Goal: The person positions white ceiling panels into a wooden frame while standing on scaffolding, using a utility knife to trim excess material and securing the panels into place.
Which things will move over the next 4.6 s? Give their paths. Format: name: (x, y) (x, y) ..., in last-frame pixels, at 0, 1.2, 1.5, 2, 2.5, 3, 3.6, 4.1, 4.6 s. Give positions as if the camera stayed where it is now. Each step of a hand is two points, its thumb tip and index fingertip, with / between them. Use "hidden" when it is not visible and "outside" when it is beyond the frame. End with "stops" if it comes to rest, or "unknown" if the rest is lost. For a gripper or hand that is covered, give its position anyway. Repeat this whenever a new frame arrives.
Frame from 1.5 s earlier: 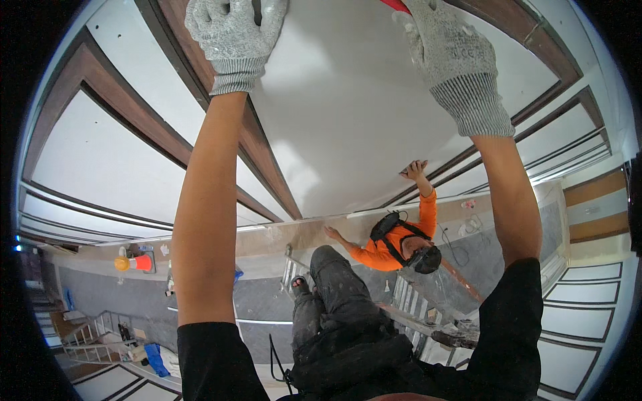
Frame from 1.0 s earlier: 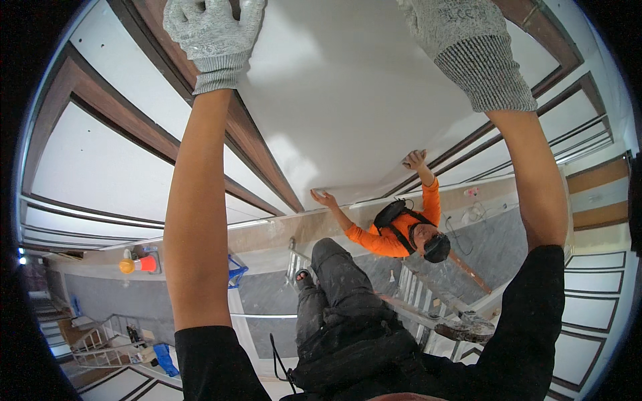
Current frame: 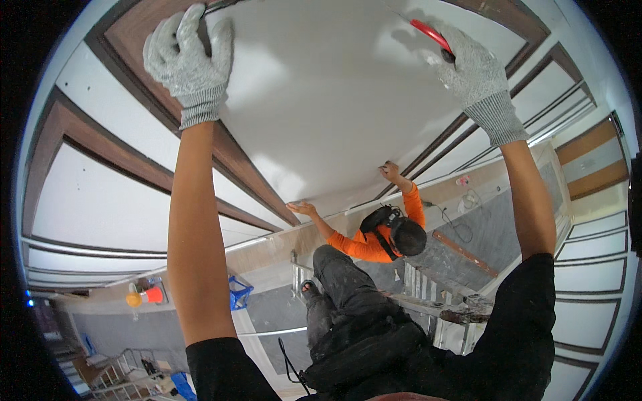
large white panel: (321, 105) (354, 127) (351, 128) (360, 137) (381, 146) (389, 172) (340, 251) (294, 263) (309, 269)
red utility knife: (431, 35) (487, 43) (489, 42) (497, 49) (532, 51) (504, 57) (324, 214) (287, 247) (278, 241)
left hand: (226, 22)/(203, 7) (163, 39)/(169, 12) (169, 35)/(172, 13) (177, 42)/(174, 18) (161, 78)/(168, 85) (206, 177)/(219, 170) (249, 276)/(249, 268) (285, 348)/(288, 345) (325, 372)/(329, 369)
right hand: (428, 53)/(438, 23) (479, 20)/(474, 23) (480, 21)/(477, 25) (486, 30)/(485, 37) (522, 29)/(514, 32) (488, 57)/(483, 50) (321, 225)/(326, 210) (289, 251)/(292, 242) (278, 249)/(281, 240)

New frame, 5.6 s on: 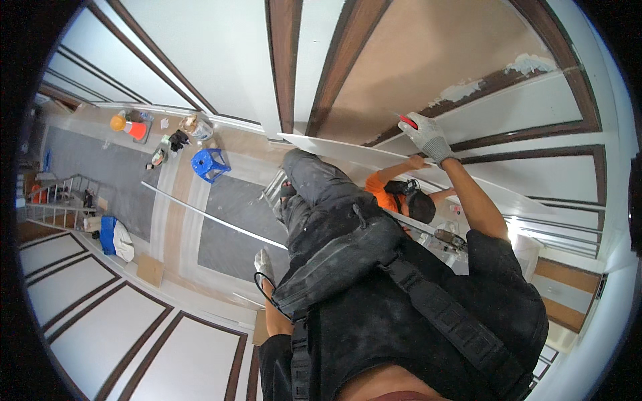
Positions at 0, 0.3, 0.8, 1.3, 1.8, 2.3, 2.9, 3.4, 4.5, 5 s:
large white panel: (386, 160) (423, 168) (455, 167) (492, 121) (475, 102) (466, 112) (463, 107) (471, 116) (457, 79) (455, 63)
red utility knife: (409, 122) (424, 117) (483, 169) (589, 198) (567, 147) (566, 142) (564, 132) (562, 154) (551, 119) (544, 94)
left hand: (263, 249)/(266, 250) (269, 253)/(271, 255) (257, 205)/(254, 203) (426, 100)/(419, 87) (434, 59)/(417, 73) (409, 34)/(393, 48) (388, 14)/(374, 25) (397, 28)/(385, 36) outside outside
right hand: (400, 122)/(409, 121) (416, 120)/(424, 117) (479, 156)/(488, 138) (589, 185)/(589, 182) (565, 135)/(559, 133) (562, 131)/(560, 129) (562, 116)/(561, 119) (562, 140)/(562, 140) (546, 106)/(547, 106) (540, 87)/(544, 86)

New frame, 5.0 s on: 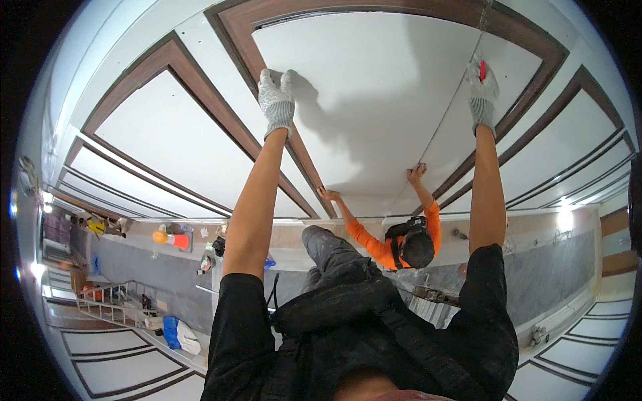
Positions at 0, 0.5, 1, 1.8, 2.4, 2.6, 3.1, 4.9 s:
large white panel: (366, 115) (370, 109) (371, 100) (372, 99) (352, 97) (335, 99) (323, 98) (320, 99)
red utility knife: (483, 71) (480, 55) (485, 53) (477, 53) (450, 37) (342, 30) hidden (321, 32)
left hand: (286, 74)/(275, 77) (278, 66)/(272, 65) (274, 65)/(264, 58) (269, 58)/(261, 60) (289, 35)/(260, 18) (279, 39)/(257, 21) (279, 38)/(263, 22) (283, 37)/(261, 26)
right hand: (471, 68)/(478, 62) (470, 48)/(485, 43) (472, 47)/(484, 46) (457, 46)/(481, 42) (431, 36)/(445, 25) (342, 36)/(345, 20) (285, 30)/(298, 25) (326, 35)/(339, 30)

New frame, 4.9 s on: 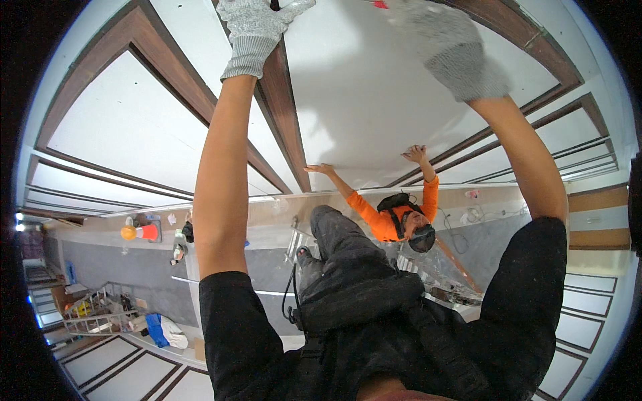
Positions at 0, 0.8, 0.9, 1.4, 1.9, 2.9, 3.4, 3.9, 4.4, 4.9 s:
large white panel: (361, 90) (369, 88) (374, 90) (379, 92) (384, 88) (385, 93) (408, 90) (409, 81) (389, 82) (366, 88)
red utility knife: (381, 5) (475, 31) (483, 35) (513, 51) (419, 4) (516, 53) (542, 74) (506, 53) (402, 23) (390, 25)
left hand: outside (315, 0)/outside (316, 2)/outside (310, 8)/outside (308, 6)/outside (296, 10)/outside (302, 3)/outside outside outside outside
right hand: (390, 12)/(405, 10) (410, 5)/(420, 4) (424, 12)/(433, 9) (524, 68)/(522, 50) (434, 17)/(444, 15) (503, 47)/(510, 48) (533, 77)/(539, 71) (491, 41)/(501, 47) (405, 23)/outside (398, 24)/outside

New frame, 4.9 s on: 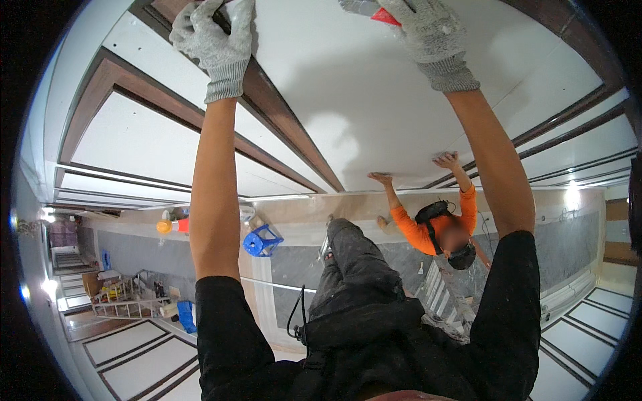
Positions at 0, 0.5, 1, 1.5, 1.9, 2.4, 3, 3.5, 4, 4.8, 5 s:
large white panel: (366, 100) (370, 99) (367, 105) (391, 92) (387, 75) (395, 71) (399, 79) (407, 81) (404, 80) (387, 92) (387, 92)
red utility knife: (386, 17) (381, 15) (393, 25) (563, 93) (543, 72) (558, 72) (566, 80) (554, 64) (567, 74) (567, 77) (567, 80)
left hand: (257, 2)/outside outside (259, 6)/outside outside outside/(206, 3) outside/(205, 5) (240, 3)/(207, 4) outside/(201, 7) (232, 2)/(199, 9) (241, 28)/(203, 14) (239, 34)/(209, 11)
right hand: (399, 14)/outside (391, 12)/outside (390, 18)/outside (559, 74)/(553, 71) (543, 64)/(551, 61) (561, 67)/(566, 60) (563, 72)/(561, 58) (546, 62)/(559, 55) (568, 68)/(569, 62) (554, 73)/(558, 68) (553, 73)/(558, 67)

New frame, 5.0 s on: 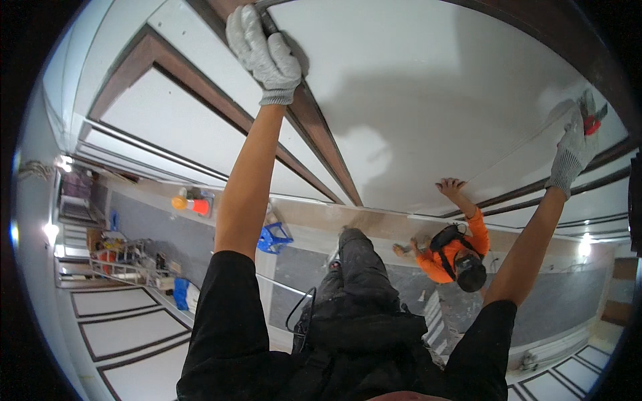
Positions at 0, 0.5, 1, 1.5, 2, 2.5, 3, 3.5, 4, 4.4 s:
red utility knife: (592, 124) (582, 141) (580, 149) (546, 154) (519, 168) (518, 185) (499, 162) (512, 178) (510, 167) (515, 169)
left hand: (281, 34)/(254, 7) (298, 18)/outside (313, 10)/outside (308, 21)/outside (295, 27)/(253, 7) (296, 24)/(250, 10) (487, 171)/(481, 165) (502, 168)/(498, 168) (504, 157)/(499, 154) (505, 153)/(503, 147)
right hand: (578, 116)/(584, 110) (566, 127)/(576, 126) (556, 134)/(565, 119) (540, 141)/(540, 134) (523, 164)/(516, 158) (536, 175)/(520, 168) (501, 161)/(494, 161) (518, 179)/(505, 167) (512, 170)/(505, 167) (511, 175)/(513, 168)

